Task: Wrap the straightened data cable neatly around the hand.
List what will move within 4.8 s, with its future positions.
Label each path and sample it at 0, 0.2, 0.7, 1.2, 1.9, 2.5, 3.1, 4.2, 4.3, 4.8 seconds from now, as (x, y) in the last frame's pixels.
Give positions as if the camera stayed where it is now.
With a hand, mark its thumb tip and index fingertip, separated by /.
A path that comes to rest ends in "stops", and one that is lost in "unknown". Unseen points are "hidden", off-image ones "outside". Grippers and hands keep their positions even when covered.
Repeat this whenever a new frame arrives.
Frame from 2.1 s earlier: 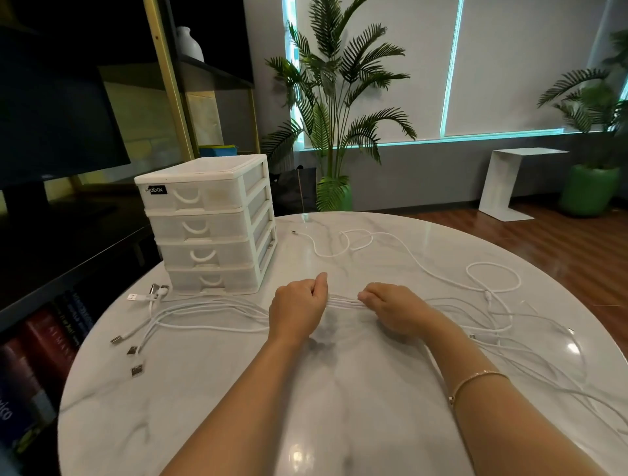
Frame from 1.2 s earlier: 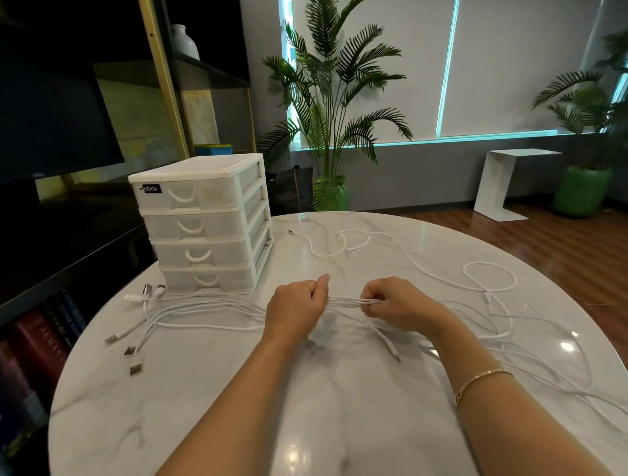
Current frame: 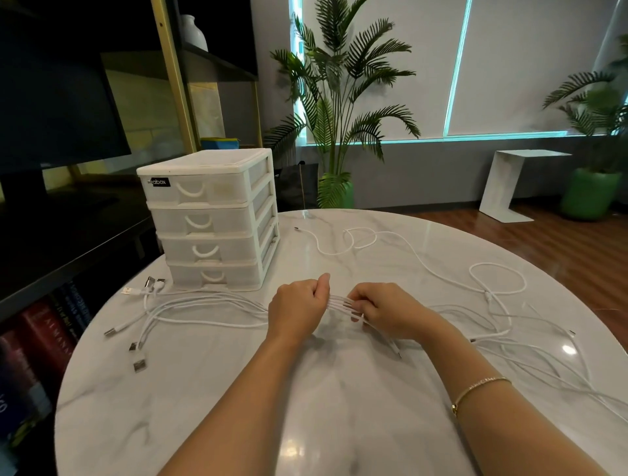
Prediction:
bundle of white data cables: (339, 305) (341, 306) (337, 301) (333, 298) (324, 310) (348, 296) (354, 297) (353, 290) (353, 288) (384, 276)
left hand: (324, 269)/(312, 306) (327, 271)/(315, 307) (321, 268)/(306, 303) (319, 267)/(315, 303) (315, 267)/(304, 303) (329, 269)/(319, 304) (339, 269)/(321, 298) (336, 267)/(332, 286) (334, 267)/(330, 289) (395, 252)/(399, 267)
right hand: (354, 299)/(344, 308) (355, 304)/(346, 302) (407, 298)/(387, 303) (337, 276)/(346, 302) (317, 316)/(340, 329) (372, 289)/(379, 312) (384, 291)/(377, 299) (363, 266)/(370, 290) (369, 263)/(370, 284) (394, 256)/(384, 272)

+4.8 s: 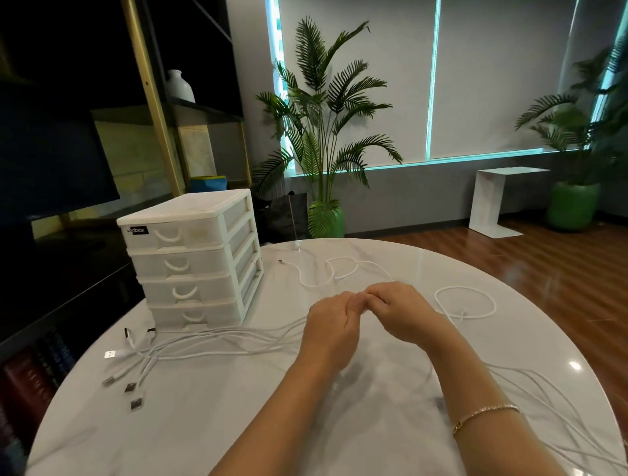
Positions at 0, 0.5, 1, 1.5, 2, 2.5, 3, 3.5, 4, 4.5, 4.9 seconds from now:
bundle of white data cables: (353, 309) (355, 314) (356, 307) (344, 307) (338, 299) (319, 294) (321, 290) (312, 289) (317, 295) (307, 297) (308, 306)
left hand: (359, 286)/(368, 299) (343, 278)/(355, 329) (351, 287)/(347, 326) (321, 278)/(319, 319) (306, 276)/(309, 316) (274, 278)/(295, 307) (277, 277)/(294, 304) (264, 280)/(285, 303) (273, 278)/(295, 308) (279, 277)/(302, 306) (289, 276)/(309, 307)
right hand: (362, 289)/(355, 305) (350, 292)/(356, 323) (357, 296)/(354, 315) (385, 308)/(381, 311) (441, 289)/(423, 295) (419, 275)/(444, 291) (442, 239)/(464, 239) (551, 177)/(556, 194) (544, 281)/(565, 278) (309, 272)/(312, 288) (304, 298)/(315, 319)

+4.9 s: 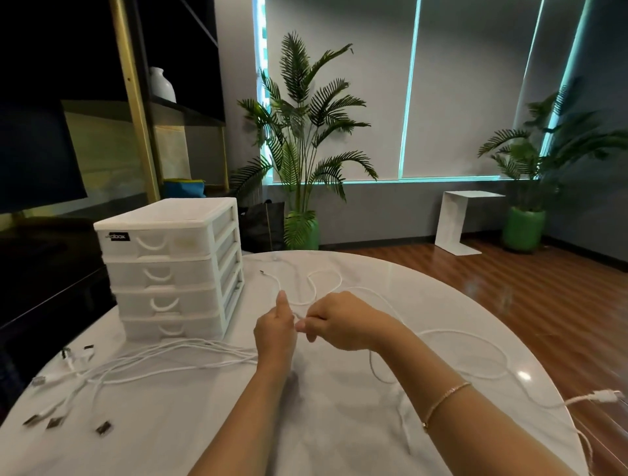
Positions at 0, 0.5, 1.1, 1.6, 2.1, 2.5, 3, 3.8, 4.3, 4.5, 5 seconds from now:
bundle of white data cables: (297, 322) (317, 319) (312, 322) (326, 316) (342, 273) (330, 250) (321, 230) (274, 215) (252, 198) (272, 196) (260, 192)
left hand: (279, 290)/(297, 322) (307, 290)/(305, 327) (286, 291)/(299, 324) (300, 290)/(306, 330) (327, 246)/(335, 286) (345, 246)/(334, 269) (347, 236)/(349, 254) (275, 181)/(282, 201) (243, 151)/(253, 170) (264, 145)/(269, 168) (250, 139)/(246, 162)
right hand: (296, 314)/(305, 335) (334, 312)/(352, 336) (329, 318)/(328, 346) (365, 310)/(361, 328) (379, 284)/(373, 309) (362, 261)/(347, 277) (337, 250)/(323, 278) (359, 333)/(355, 345) (431, 371)/(435, 377) (421, 296)/(409, 282) (340, 402)/(352, 401)

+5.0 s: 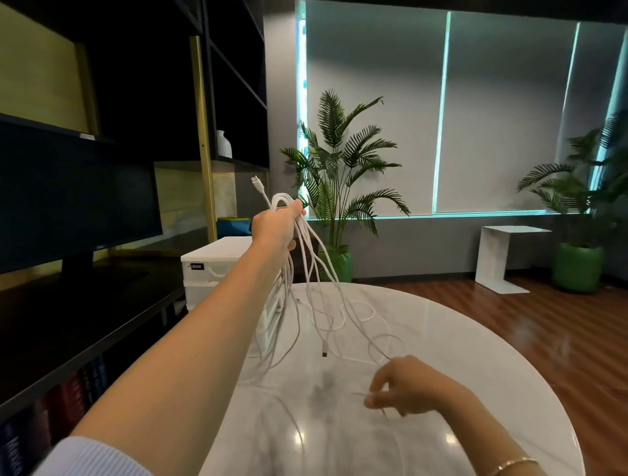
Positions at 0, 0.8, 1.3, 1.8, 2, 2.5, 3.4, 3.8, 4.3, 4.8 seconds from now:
bundle of white data cables: (302, 236) (331, 254) (330, 257) (311, 260) (304, 262) (302, 250) (322, 264) (328, 277) (304, 292) (317, 289)
left hand: (297, 199)/(293, 213) (331, 221)/(332, 234) (340, 242)/(343, 256) (310, 239)/(306, 252) (299, 236)/(288, 251) (295, 226)/(286, 239) (323, 243)/(328, 257) (329, 256)/(331, 268) (298, 263)/(292, 277) (313, 261)/(306, 271)
right hand: (360, 403)/(371, 405) (398, 276)/(392, 266) (339, 261)/(329, 285) (340, 312)/(346, 334) (363, 335)/(371, 354) (456, 326)/(452, 333) (331, 273)/(321, 293) (336, 298)/(330, 296) (360, 375)/(348, 384) (359, 317)/(361, 314)

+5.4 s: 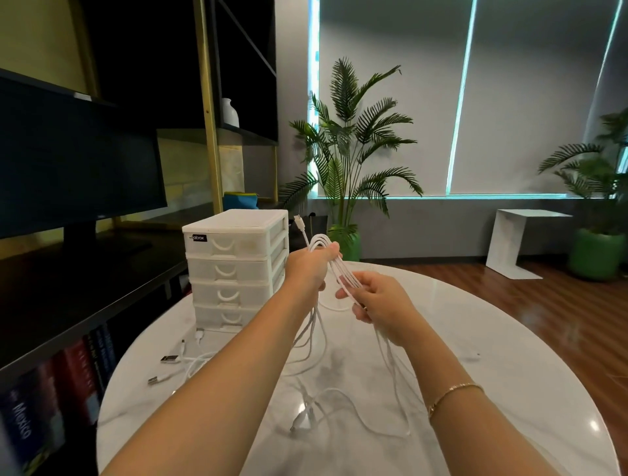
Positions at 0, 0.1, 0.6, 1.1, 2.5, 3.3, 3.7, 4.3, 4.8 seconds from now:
bundle of white data cables: (337, 265) (337, 270) (341, 274) (347, 221) (353, 183) (256, 152) (267, 152) (282, 170) (311, 166)
left hand: (337, 240)/(333, 257) (338, 247)/(330, 264) (346, 255)/(335, 271) (343, 187)/(346, 208) (350, 139)/(362, 166) (231, 100)/(250, 119) (245, 97)/(264, 119) (270, 109)/(285, 133) (321, 129)/(329, 156)
right hand: (346, 281)/(335, 281) (349, 285)/(338, 296) (359, 293)/(349, 310) (366, 250)/(352, 267) (372, 205)/(357, 198) (464, 327)/(443, 330) (465, 311)/(465, 319) (412, 307)/(412, 298) (317, 162)/(307, 185)

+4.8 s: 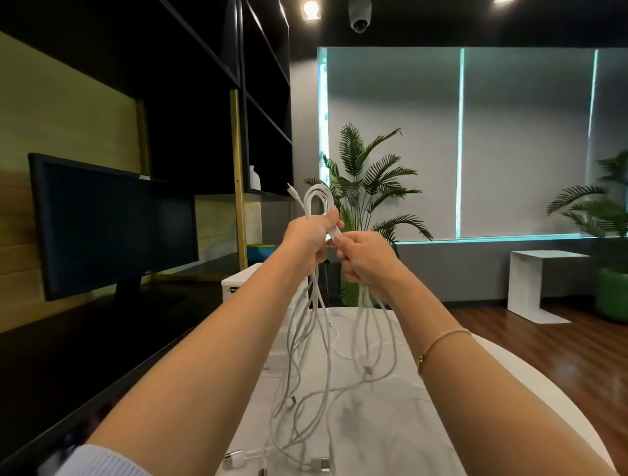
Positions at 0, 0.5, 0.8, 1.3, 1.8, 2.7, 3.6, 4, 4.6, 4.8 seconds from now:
bundle of white data cables: (329, 236) (331, 244) (333, 265) (342, 237) (339, 196) (338, 320) (348, 335) (341, 339) (343, 358) (349, 363)
left hand: (335, 208)/(342, 227) (330, 218)/(339, 233) (334, 237)/(342, 255) (337, 236)/(335, 261) (327, 186)/(335, 190) (315, 327)/(317, 326) (332, 318)/(321, 320) (351, 339)/(358, 346) (343, 343)/(346, 344) (343, 344)/(343, 343)
right hand: (333, 233)/(326, 251) (344, 266)/(346, 286) (346, 280)/(342, 302) (404, 288)/(397, 311) (390, 232)/(384, 247) (359, 339)/(360, 345) (364, 340)/(365, 346) (354, 350)/(352, 346) (349, 362)/(342, 333) (358, 359)/(365, 364)

